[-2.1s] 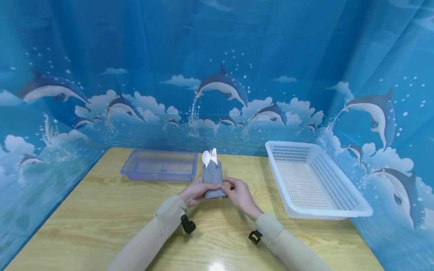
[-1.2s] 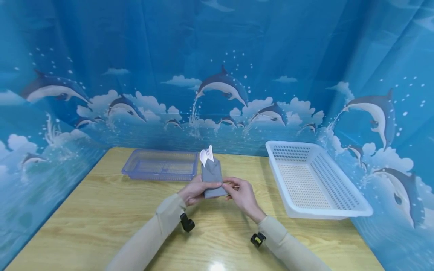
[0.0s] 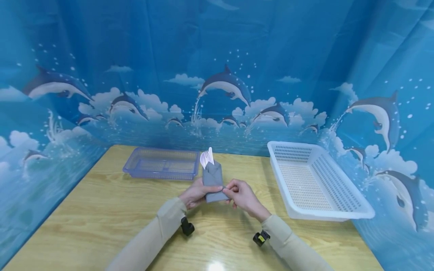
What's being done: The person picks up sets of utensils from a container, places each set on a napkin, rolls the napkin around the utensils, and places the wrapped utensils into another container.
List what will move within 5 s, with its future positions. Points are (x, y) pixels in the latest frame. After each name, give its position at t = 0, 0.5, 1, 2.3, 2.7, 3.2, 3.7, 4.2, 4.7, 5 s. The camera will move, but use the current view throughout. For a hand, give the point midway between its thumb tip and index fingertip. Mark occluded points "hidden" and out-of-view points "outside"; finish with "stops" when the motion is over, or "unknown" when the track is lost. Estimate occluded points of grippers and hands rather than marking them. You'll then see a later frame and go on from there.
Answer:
left hand: (220, 183) (220, 181) (221, 184) (218, 180) (219, 176) (222, 180) (221, 180) (220, 176) (225, 180) (226, 176)
right hand: (223, 192) (223, 192) (222, 195) (223, 188) (225, 184) (226, 186) (228, 185) (226, 183) (220, 187) (219, 189)

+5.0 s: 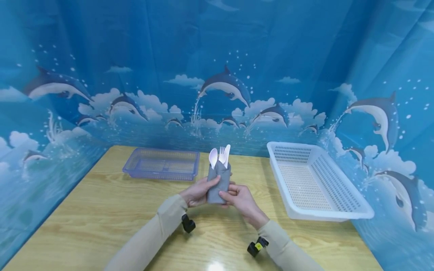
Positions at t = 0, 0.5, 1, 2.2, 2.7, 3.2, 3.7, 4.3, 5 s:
gray napkin bundle with white utensils: (219, 178) (219, 180) (219, 182) (237, 171) (258, 160) (275, 157) (282, 156) (291, 161) (291, 169)
left hand: (226, 176) (222, 176) (222, 181) (228, 185) (227, 187) (226, 189) (228, 188) (226, 188) (224, 188)
right hand: (218, 190) (220, 192) (221, 193) (239, 183) (261, 170) (274, 168) (283, 166) (295, 169) (297, 174)

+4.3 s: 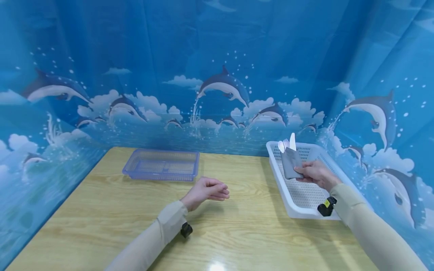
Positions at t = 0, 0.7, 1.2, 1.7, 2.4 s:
gray napkin bundle with white utensils: (290, 160) (290, 168) (287, 177) (288, 178) hidden
right hand: (294, 169) (297, 173) (292, 184) (295, 187) unknown

